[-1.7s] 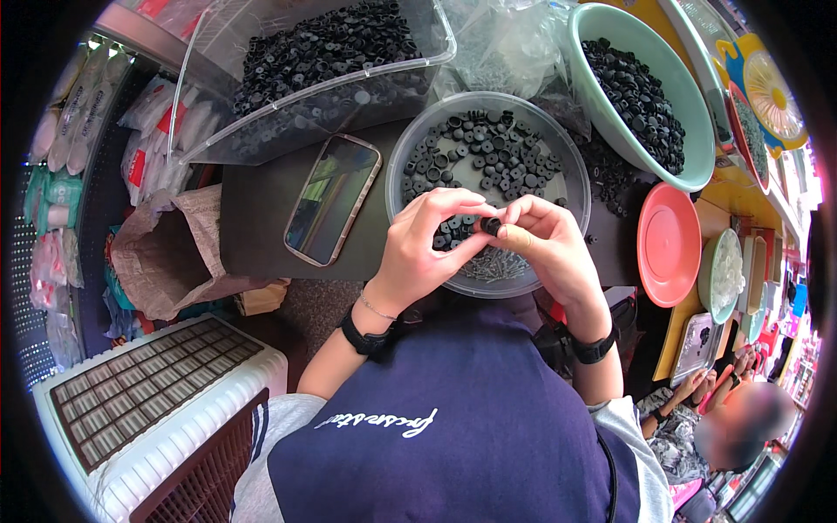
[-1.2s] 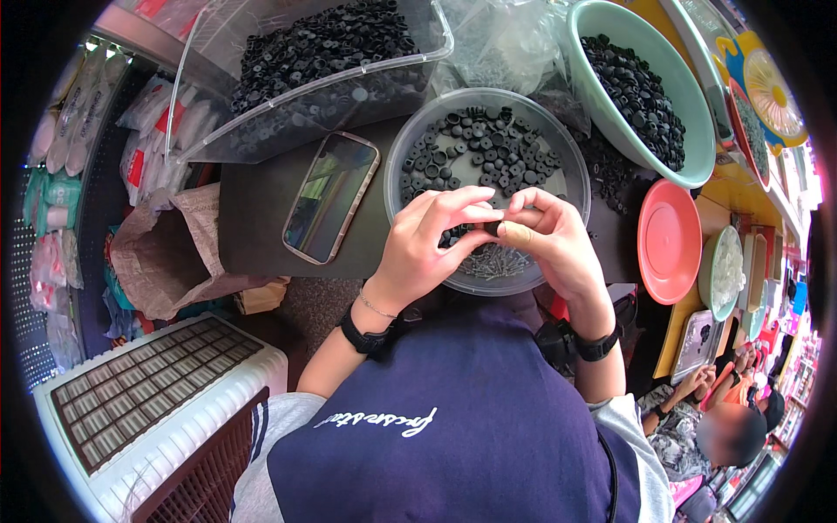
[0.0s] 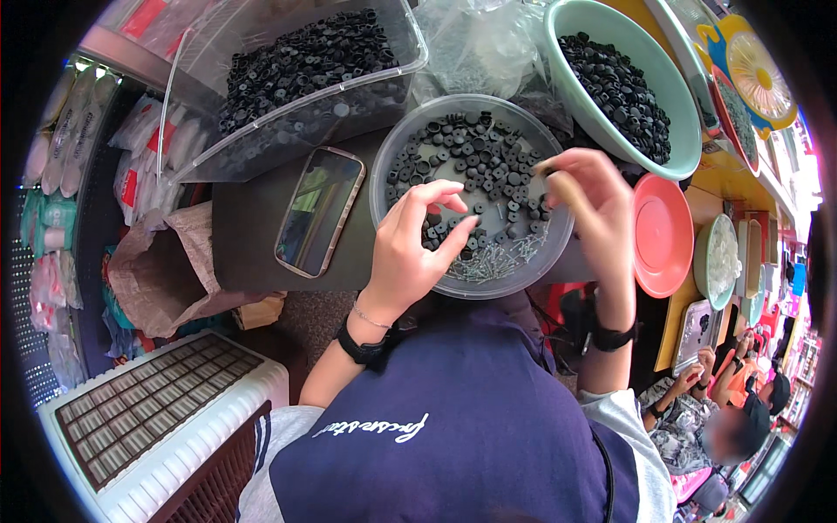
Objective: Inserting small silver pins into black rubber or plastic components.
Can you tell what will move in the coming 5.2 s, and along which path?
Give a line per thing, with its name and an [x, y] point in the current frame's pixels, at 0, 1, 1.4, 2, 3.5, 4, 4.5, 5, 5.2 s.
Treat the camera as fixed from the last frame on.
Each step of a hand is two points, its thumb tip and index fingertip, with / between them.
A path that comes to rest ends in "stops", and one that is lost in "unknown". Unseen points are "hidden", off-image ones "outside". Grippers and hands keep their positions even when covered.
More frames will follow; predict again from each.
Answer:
left hand: [469, 221]/[454, 182] [414, 170]/[408, 129] [412, 168]/[416, 138] [406, 198]/[405, 150] [435, 203]/[435, 173] [488, 248]/[491, 225] [408, 167]/[413, 144] [407, 181]/[413, 158] [407, 179]/[408, 162]
right hand: [551, 177]/[552, 163] [524, 224]/[520, 209] [507, 239]/[506, 226] [505, 244]/[505, 233] [500, 242]/[500, 221] [508, 248]/[509, 236] [581, 203]/[583, 194] [600, 186]/[600, 181] [602, 180]/[604, 175]

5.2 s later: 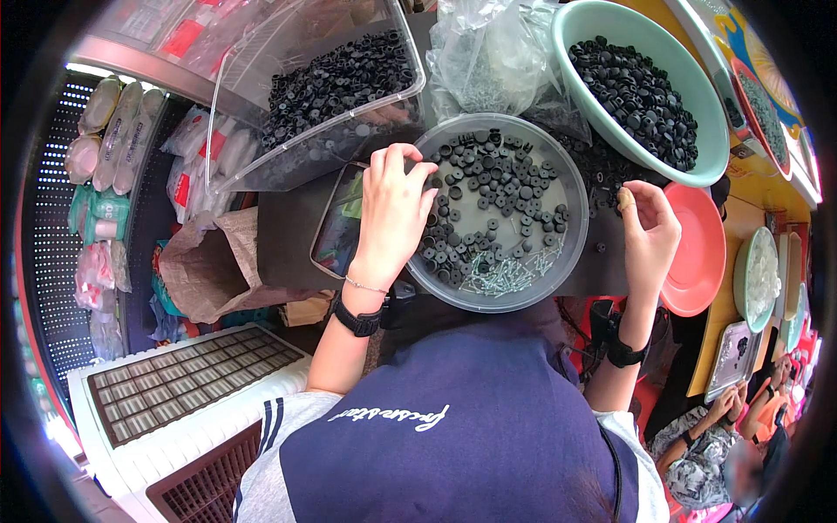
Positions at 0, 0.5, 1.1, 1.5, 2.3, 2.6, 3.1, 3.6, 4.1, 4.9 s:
small black plastic piece: hidden [612, 192] [520, 241] [547, 232] hidden hidden hidden hidden hidden hidden
left hand: [432, 191]/[432, 176] [436, 198]/[430, 187] [506, 259]/[507, 242] [505, 256]/[507, 234] [490, 205]/[494, 177] [486, 202]/[487, 187] [509, 241]/[513, 217] [509, 244]/[506, 218] stops
right hand: [623, 190]/[625, 185] [616, 190]/[619, 182] [526, 249]/[529, 233] [556, 234]/[556, 227] [518, 234]/[523, 230] [518, 228]/[524, 221] [531, 229]/[536, 213] [525, 239]/[529, 226] [514, 247]/[521, 224] [523, 244]/[524, 229]

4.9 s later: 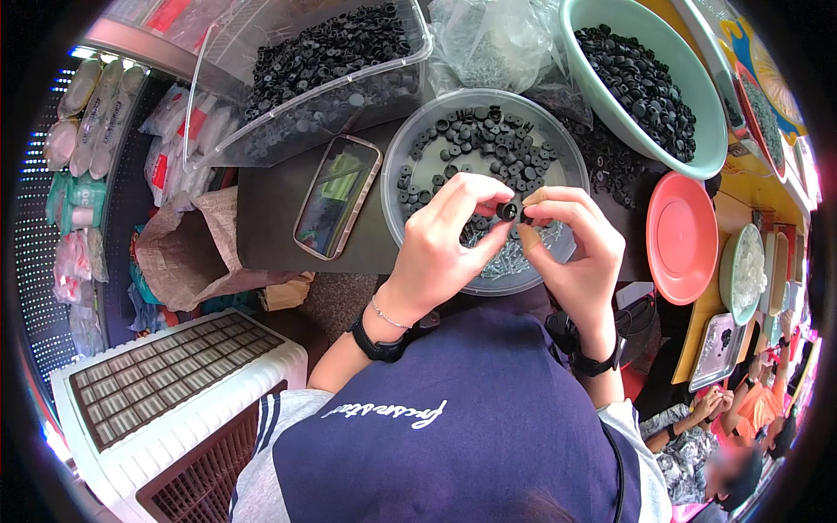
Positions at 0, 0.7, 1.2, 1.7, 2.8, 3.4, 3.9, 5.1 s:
small black plastic wheel component: [507, 211] [517, 224] [515, 226] [515, 234] hidden hidden hidden hidden
small black plastic wheel component: hidden hidden hidden hidden hidden hidden [450, 191] [499, 220]
left hand: [503, 220]/[505, 195] [512, 233]/[506, 191] [513, 234]/[513, 193] [517, 240]/[517, 196] [450, 204]/[448, 175] [453, 201]/[451, 177] [452, 200]/[454, 179] [501, 237]/[492, 210]
right hand: [525, 225]/[528, 209] [525, 234]/[530, 224] [531, 221]/[523, 212] [520, 231]/[532, 221] [444, 453]/[432, 448] [519, 196]/[492, 173] [509, 168]/[489, 152] [514, 218]/[517, 191]

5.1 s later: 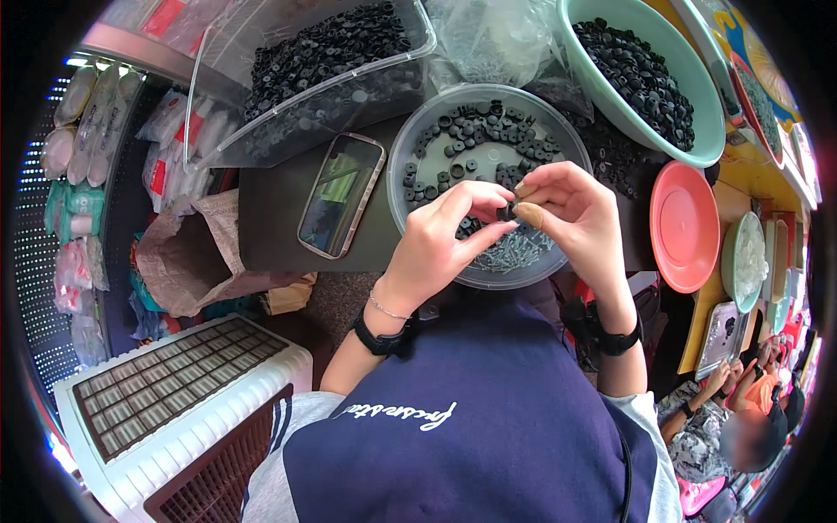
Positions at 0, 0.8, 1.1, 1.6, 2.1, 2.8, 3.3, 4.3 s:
small black plastic wheel component: [506, 212] [498, 205] [498, 206] [478, 193] [467, 195] [470, 200] [467, 196] [490, 206]
left hand: [509, 229]/[499, 202] [498, 217]/[485, 198] [497, 218]/[483, 201] [482, 202]/[463, 187] [475, 203]/[460, 185] [477, 209]/[469, 189] [476, 205]/[465, 185] [489, 217]/[474, 196]
right hand: [522, 210]/[523, 182] [558, 224]/[555, 215] [550, 226]/[552, 223] [551, 213]/[546, 201] [540, 194]/[531, 178] [530, 192]/[524, 179] [517, 205]/[509, 181] [508, 209]/[501, 190]

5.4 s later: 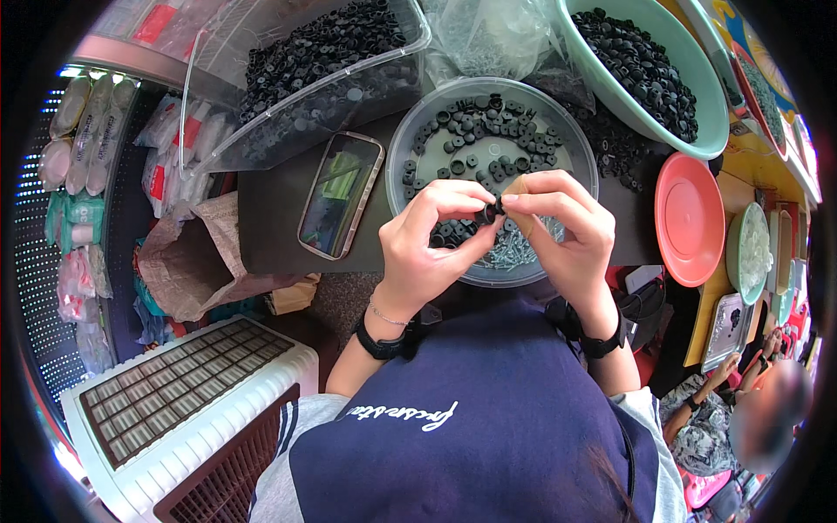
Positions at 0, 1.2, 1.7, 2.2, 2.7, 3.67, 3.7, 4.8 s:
small black plastic wheel component: [490, 211] [493, 199] [493, 203] [507, 217] [509, 218] [514, 227] [514, 228] hidden
left hand: [494, 221]/[477, 205] [494, 210]/[484, 187] [493, 214]/[486, 188] [510, 234]/[502, 205] [507, 229]/[504, 200] [514, 236]/[514, 211] [516, 237]/[514, 212] [478, 201]/[477, 182]
right hand: [510, 209]/[508, 197] [514, 204]/[507, 178] [507, 217]/[511, 199] [520, 223]/[522, 197] [527, 229]/[530, 210] [523, 228]/[544, 215] [521, 229]/[546, 217] [551, 119]/[538, 93]

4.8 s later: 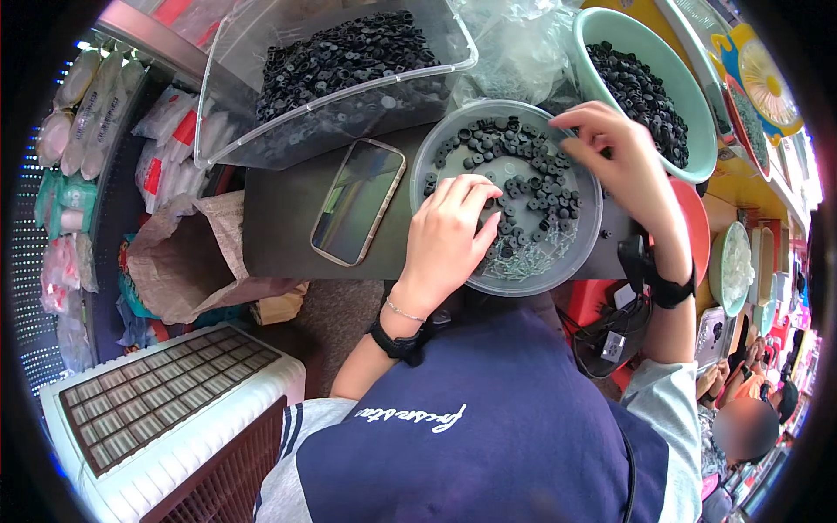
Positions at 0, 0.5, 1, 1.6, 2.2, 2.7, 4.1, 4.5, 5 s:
small black plastic wheel component: hidden hidden [531, 131] [525, 133] [516, 200] [550, 217] [521, 216] [521, 220] [522, 223]
right hand: [568, 145]/[558, 121] [534, 135]/[526, 127] [540, 137]/[532, 121] [540, 136]/[524, 122] [533, 213]/[521, 188] [551, 234]/[556, 210] [571, 241]/[566, 227] [571, 241]/[559, 214] [559, 242]/[555, 217]

